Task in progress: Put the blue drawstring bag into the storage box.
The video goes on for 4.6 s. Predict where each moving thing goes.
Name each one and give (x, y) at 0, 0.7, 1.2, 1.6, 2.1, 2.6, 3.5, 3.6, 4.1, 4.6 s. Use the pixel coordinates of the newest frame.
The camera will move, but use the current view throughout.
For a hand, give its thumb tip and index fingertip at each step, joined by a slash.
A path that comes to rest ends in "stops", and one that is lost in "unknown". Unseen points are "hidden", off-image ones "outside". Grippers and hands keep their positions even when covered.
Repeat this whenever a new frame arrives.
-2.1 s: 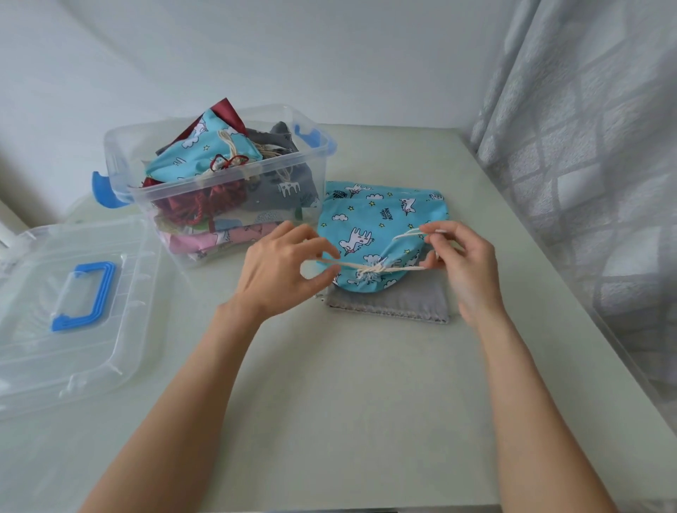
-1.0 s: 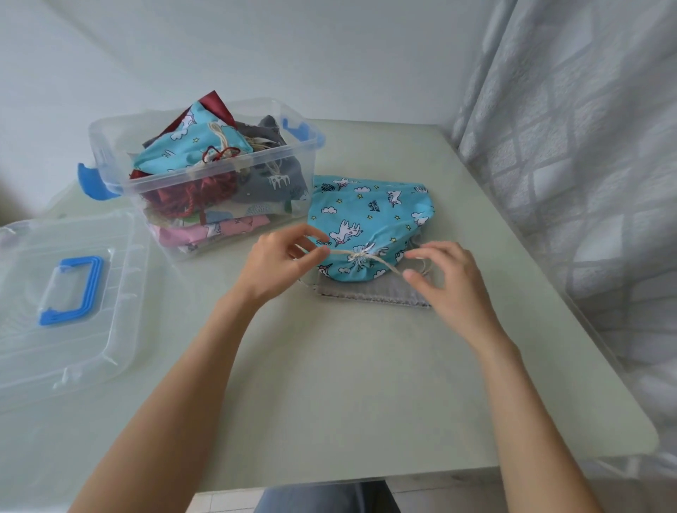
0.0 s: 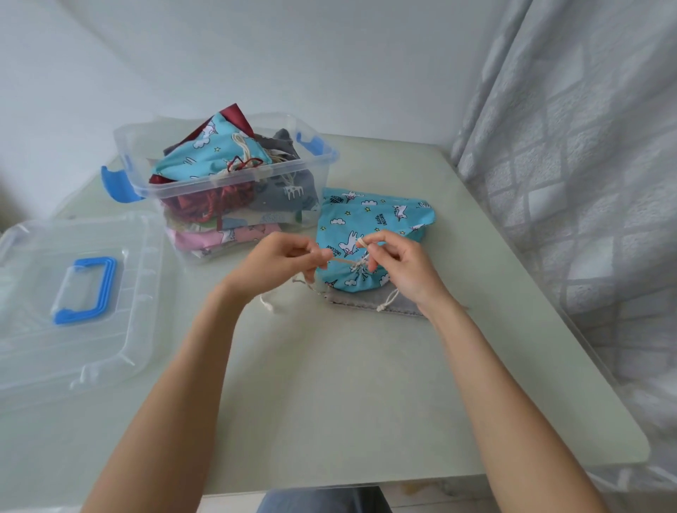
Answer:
left hand: (333, 254)/(327, 269) (343, 267)/(362, 242) (347, 257)/(346, 250) (347, 249)/(347, 245) (381, 270)/(379, 261) (373, 260)/(371, 266) (376, 262)/(377, 260) (371, 257)/(371, 256) (345, 234)/(347, 235) (340, 243)/(341, 247)
right hand: (370, 244)/(358, 242) (358, 248)/(352, 254) (357, 252)/(356, 261) (362, 249)/(358, 263) (384, 254)/(374, 257) (383, 249)/(384, 246) (386, 252)/(388, 258) (386, 255)/(386, 258) (409, 245)/(413, 245) (425, 257)/(433, 257)

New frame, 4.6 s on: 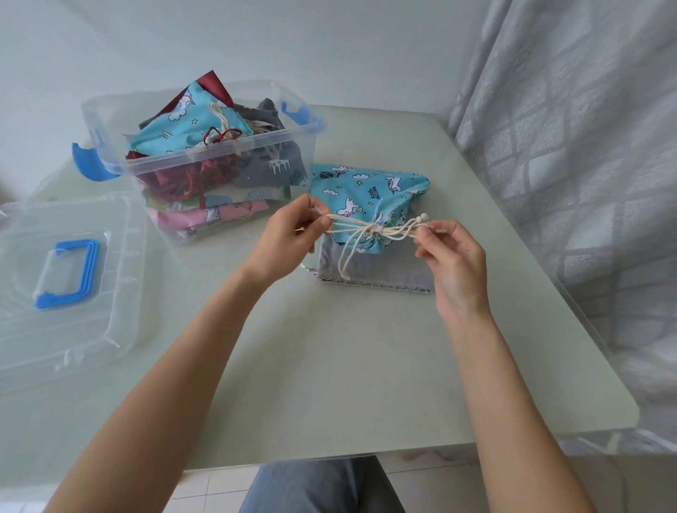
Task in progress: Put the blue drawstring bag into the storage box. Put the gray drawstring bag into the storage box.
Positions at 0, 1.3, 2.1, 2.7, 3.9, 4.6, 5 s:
blue unicorn-print drawstring bag: (368, 203) (376, 224) (372, 198) (395, 153) (218, 99) (218, 122) (218, 122)
left hand: (327, 217)/(327, 222) (357, 265)/(359, 269) (354, 214)/(352, 177) (357, 152)/(366, 145) (221, 118)/(206, 56) (203, 84)/(202, 66) (312, 184)/(318, 173)
right hand: (416, 230)/(423, 229) (421, 294)/(422, 251) (375, 175)/(382, 153) (411, 132)/(415, 122) (216, 102)/(206, 48) (230, 77)/(228, 64) (348, 191)/(346, 188)

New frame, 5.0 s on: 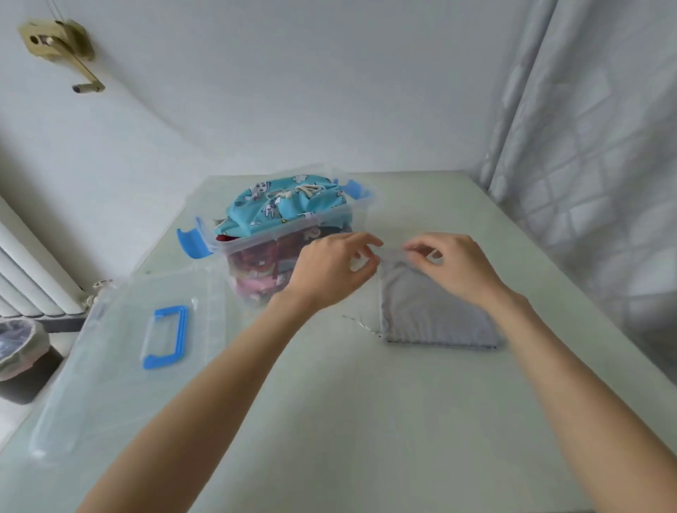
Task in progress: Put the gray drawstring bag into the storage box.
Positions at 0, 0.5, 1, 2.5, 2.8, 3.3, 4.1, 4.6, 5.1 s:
gray drawstring bag: (432, 301) (428, 295) (424, 286) (422, 284) (426, 278) (422, 279) (423, 280) (412, 284) (420, 298)
left hand: (378, 254)/(381, 243) (369, 339)/(374, 334) (340, 300)/(355, 306) (338, 274)/(343, 285) (402, 281)/(402, 290) (393, 270)/(405, 270) (412, 297)/(420, 292) (413, 306)/(421, 286) (405, 304)/(422, 290)
right hand: (407, 256)/(404, 253) (499, 362)/(494, 339) (508, 330)/(509, 336) (506, 272)/(512, 287) (416, 300)/(416, 285) (414, 294)/(410, 303) (424, 293)/(424, 290) (441, 297)/(431, 286) (438, 293)/(438, 287)

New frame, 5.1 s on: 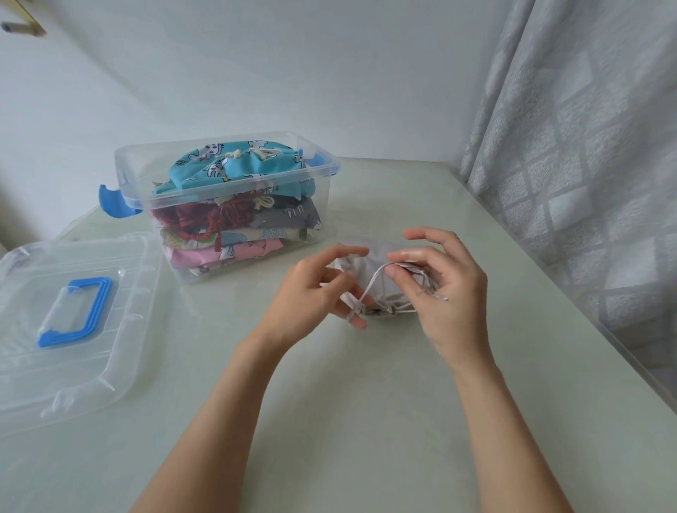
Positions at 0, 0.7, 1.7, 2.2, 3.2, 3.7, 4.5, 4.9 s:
gray drawstring bag: (379, 277) (377, 270) (384, 271) (380, 274) (379, 276) (375, 274) (365, 271) (366, 275)
left hand: (353, 275)/(374, 260) (299, 231)/(308, 233) (349, 286)/(346, 271) (335, 275)/(335, 287) (348, 266)/(347, 277) (344, 294)/(343, 293) (340, 294)/(333, 301) (227, 282)/(230, 289)
right hand: (391, 263)/(391, 256) (428, 262)/(417, 250) (470, 243)/(454, 239) (480, 236)/(451, 255) (396, 306)/(397, 334) (382, 317)/(391, 309) (396, 262)/(390, 279) (370, 265)/(356, 267)

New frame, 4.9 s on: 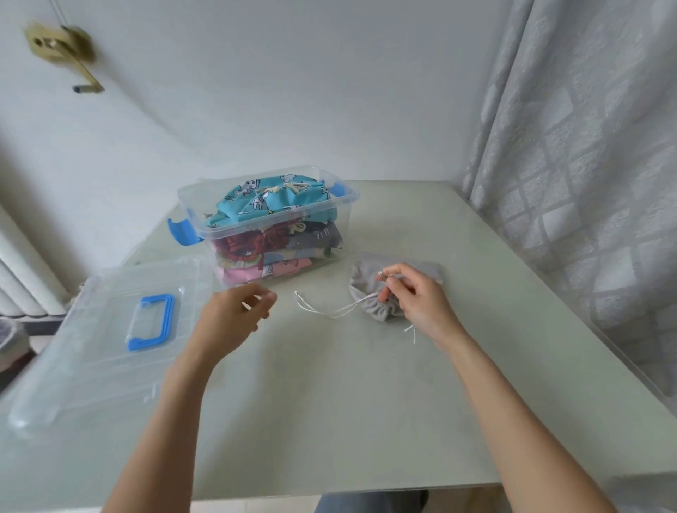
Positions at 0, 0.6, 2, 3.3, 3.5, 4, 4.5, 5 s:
gray drawstring bag: (387, 286) (390, 282) (404, 277) (399, 280) (398, 281) (405, 282) stops
left hand: (276, 295)/(278, 301) (346, 297)/(355, 309) (389, 292)/(383, 267) (393, 273)/(401, 268) (389, 252)/(403, 277) (405, 289)/(406, 276) (393, 297)/(398, 294) (386, 296)/(391, 296)
right hand: (390, 278)/(379, 279) (391, 286)/(393, 281) (391, 275)/(390, 287) (413, 263)/(408, 272) (413, 269)/(407, 277) (414, 270)/(417, 282) (405, 281)/(411, 293) (418, 295)/(420, 291)

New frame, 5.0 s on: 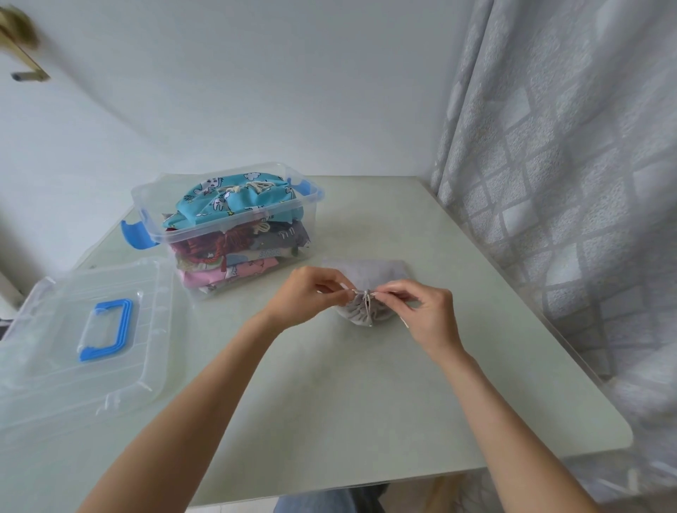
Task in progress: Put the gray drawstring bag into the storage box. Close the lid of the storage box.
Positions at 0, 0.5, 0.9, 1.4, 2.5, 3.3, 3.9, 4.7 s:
gray drawstring bag: (366, 285) (369, 287) (365, 293) (365, 289) (341, 267) (219, 195) (222, 196) (206, 204)
clear box lid with blue handle: (91, 334) (91, 334) (91, 334) (91, 334) (91, 334) (91, 334) (91, 334) (26, 324)
left hand: (349, 296)/(353, 296) (333, 287)/(333, 286) (341, 313)/(340, 308) (335, 274)/(336, 256) (309, 253)/(313, 232) (210, 197)/(199, 161) (199, 184)/(199, 170) outside
right hand: (379, 295)/(381, 290) (398, 300)/(407, 302) (405, 321)/(411, 326) (370, 338)/(364, 306) (379, 275)/(380, 255) (249, 176)/(237, 165) (240, 179)/(232, 169) (97, 339)/(95, 300)

